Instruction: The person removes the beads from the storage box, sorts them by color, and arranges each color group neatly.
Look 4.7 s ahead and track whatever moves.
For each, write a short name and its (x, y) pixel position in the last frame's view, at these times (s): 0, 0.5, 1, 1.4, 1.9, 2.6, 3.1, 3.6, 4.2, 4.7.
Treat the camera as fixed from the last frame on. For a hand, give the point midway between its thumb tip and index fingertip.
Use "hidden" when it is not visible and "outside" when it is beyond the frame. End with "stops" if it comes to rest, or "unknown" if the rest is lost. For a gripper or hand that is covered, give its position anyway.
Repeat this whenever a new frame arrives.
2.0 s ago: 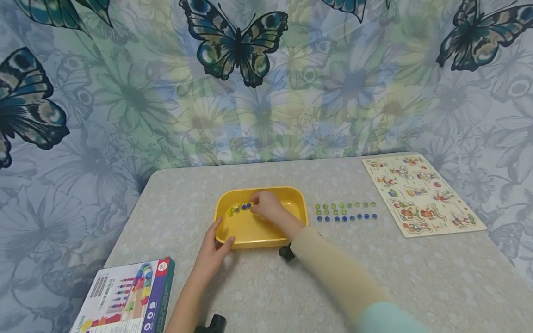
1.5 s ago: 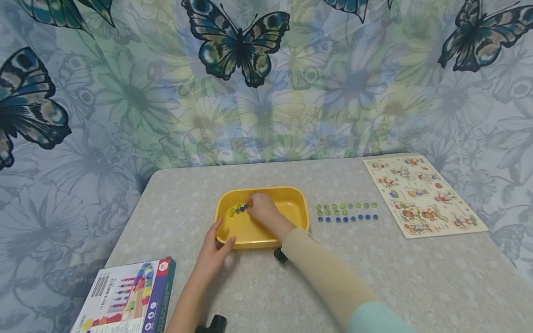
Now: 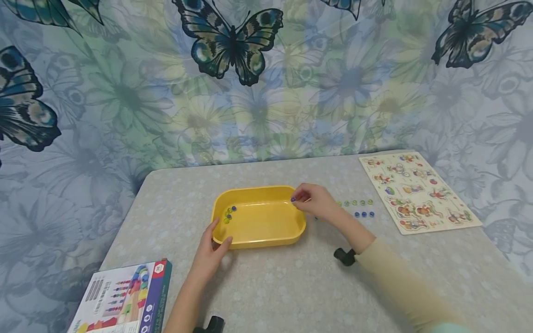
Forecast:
blue glass bead: (293, 199) (377, 209) (380, 212) stops
green glass bead: (227, 221) (227, 221) (227, 221) (227, 221) (227, 221) (227, 221) (227, 221) (226, 219) (225, 217) (282, 200)
right hand: (286, 202) (368, 209) (372, 213) (372, 214) (358, 203) (265, 213) (228, 223) (218, 221) (224, 222) (275, 204)

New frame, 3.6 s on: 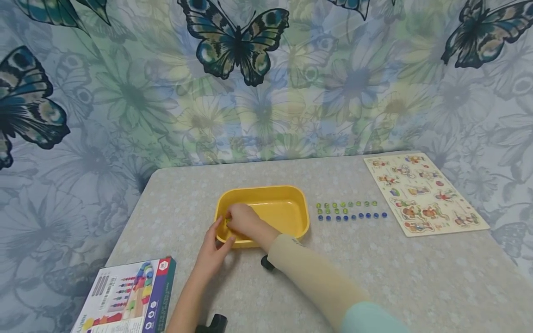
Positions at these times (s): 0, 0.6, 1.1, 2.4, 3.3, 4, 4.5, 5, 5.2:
green glass bead: (230, 220) (230, 218) (286, 203) (352, 209) hidden (353, 211) stops
right hand: (222, 221) (228, 222) (279, 205) (345, 210) (329, 200) (246, 216) (225, 219) stops

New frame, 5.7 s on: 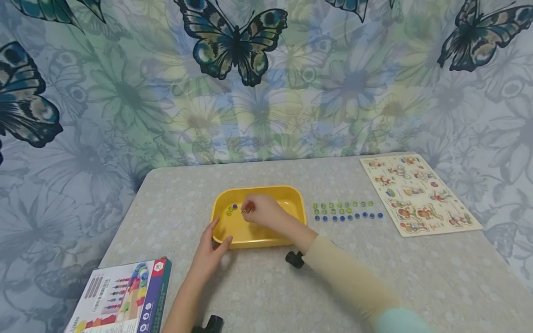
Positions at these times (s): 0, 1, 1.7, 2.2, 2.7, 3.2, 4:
blue glass bead: (243, 211) (322, 227) stops
right hand: (238, 214) (315, 230) (312, 227) (277, 209) (232, 219) (223, 215) (220, 221)

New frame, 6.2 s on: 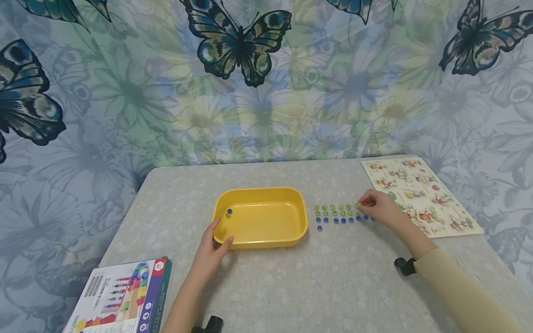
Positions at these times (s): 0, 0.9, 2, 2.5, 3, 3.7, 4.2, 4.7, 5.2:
green glass bead: (228, 216) (228, 216) (228, 216) (228, 216) (228, 217) (228, 220) (292, 204) (367, 203) (368, 209)
right hand: (351, 206) (350, 212) (265, 209) (228, 219) (221, 218) (223, 220) (286, 206) (357, 205) (360, 209)

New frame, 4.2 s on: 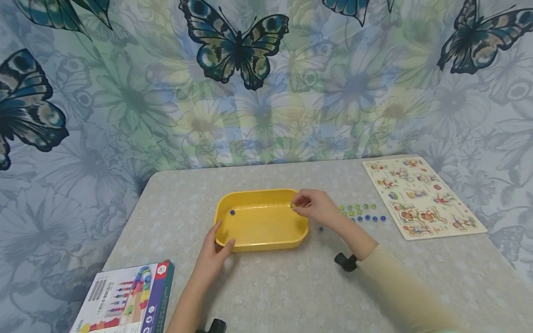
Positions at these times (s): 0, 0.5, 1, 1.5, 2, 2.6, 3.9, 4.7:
green glass bead: (293, 205) (368, 204) (369, 210) stops
right hand: (287, 207) (358, 205) (361, 209) (361, 211) (360, 205) (284, 202) (223, 219) unknown

